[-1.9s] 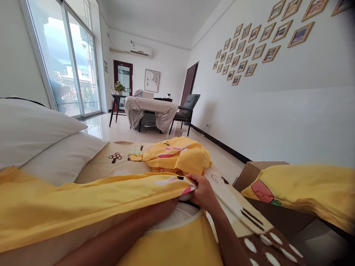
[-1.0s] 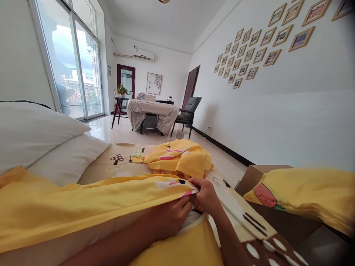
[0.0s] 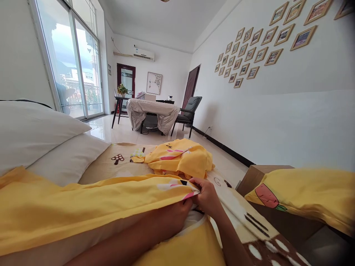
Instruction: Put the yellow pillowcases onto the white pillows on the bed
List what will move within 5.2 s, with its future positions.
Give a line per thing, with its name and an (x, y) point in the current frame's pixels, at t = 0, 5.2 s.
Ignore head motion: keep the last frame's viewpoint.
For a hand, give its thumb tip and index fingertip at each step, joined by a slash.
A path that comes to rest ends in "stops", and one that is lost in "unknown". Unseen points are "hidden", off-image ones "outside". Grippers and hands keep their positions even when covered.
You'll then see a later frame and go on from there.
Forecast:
right hand: (190, 195)/(184, 187) (188, 202)/(180, 200)

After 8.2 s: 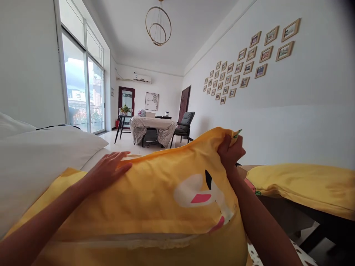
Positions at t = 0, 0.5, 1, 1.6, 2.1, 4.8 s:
yellow pillowcase with rabbit print: (139, 203) (129, 185) (128, 197) (149, 192) (157, 191) (129, 193)
white pillow: (133, 240) (124, 234) (127, 236) (156, 226) (167, 217) hidden
left hand: (129, 165)/(130, 164) (125, 135)/(104, 145) (120, 149)/(99, 163) (211, 155)/(198, 157) (205, 146)/(193, 154) unknown
right hand: (228, 135)/(226, 140) (229, 124)/(232, 134) (219, 136)/(221, 146) (227, 143)/(231, 154) (213, 171)/(205, 168) (192, 143)/(190, 149)

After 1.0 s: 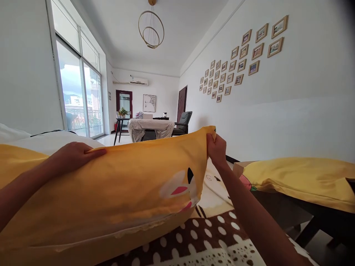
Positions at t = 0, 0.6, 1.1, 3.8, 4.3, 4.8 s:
yellow pillowcase with rabbit print: (114, 196) (137, 191) (146, 190) (117, 193) (110, 190) (120, 189)
white pillow: (111, 233) (144, 223) (156, 214) hidden (96, 223) (104, 224)
left hand: (107, 149)/(85, 164) (199, 151)/(187, 154) (194, 144)/(182, 151) unknown
right hand: (206, 132)/(209, 142) (215, 139)/(219, 150) (203, 167)/(197, 166) (181, 141)/(180, 147) (181, 137)/(184, 145) (183, 136)/(185, 143)

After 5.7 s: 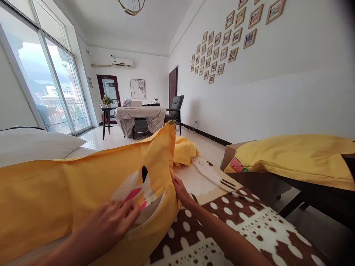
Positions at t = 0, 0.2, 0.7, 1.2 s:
yellow pillowcase with rabbit print: (92, 196) (91, 189) (108, 200) (84, 185)
white pillow: (58, 248) (65, 246) (83, 242) (102, 238)
left hand: (121, 215)/(138, 209) (157, 205)/(148, 208) (155, 148)/(153, 153) (116, 97)/(105, 108)
right hand: (169, 177)/(167, 182) (170, 182)/(170, 187) (173, 184)/(173, 189) (179, 182)/(180, 193)

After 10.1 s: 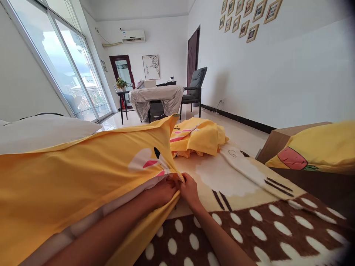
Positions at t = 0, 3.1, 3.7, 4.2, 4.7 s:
white pillow: hidden (93, 220) (91, 225) (89, 228) (90, 225)
right hand: (178, 180)/(177, 180) (181, 187)/(178, 186) (181, 185)/(180, 186) (179, 184)/(178, 185) (176, 185)/(173, 186)

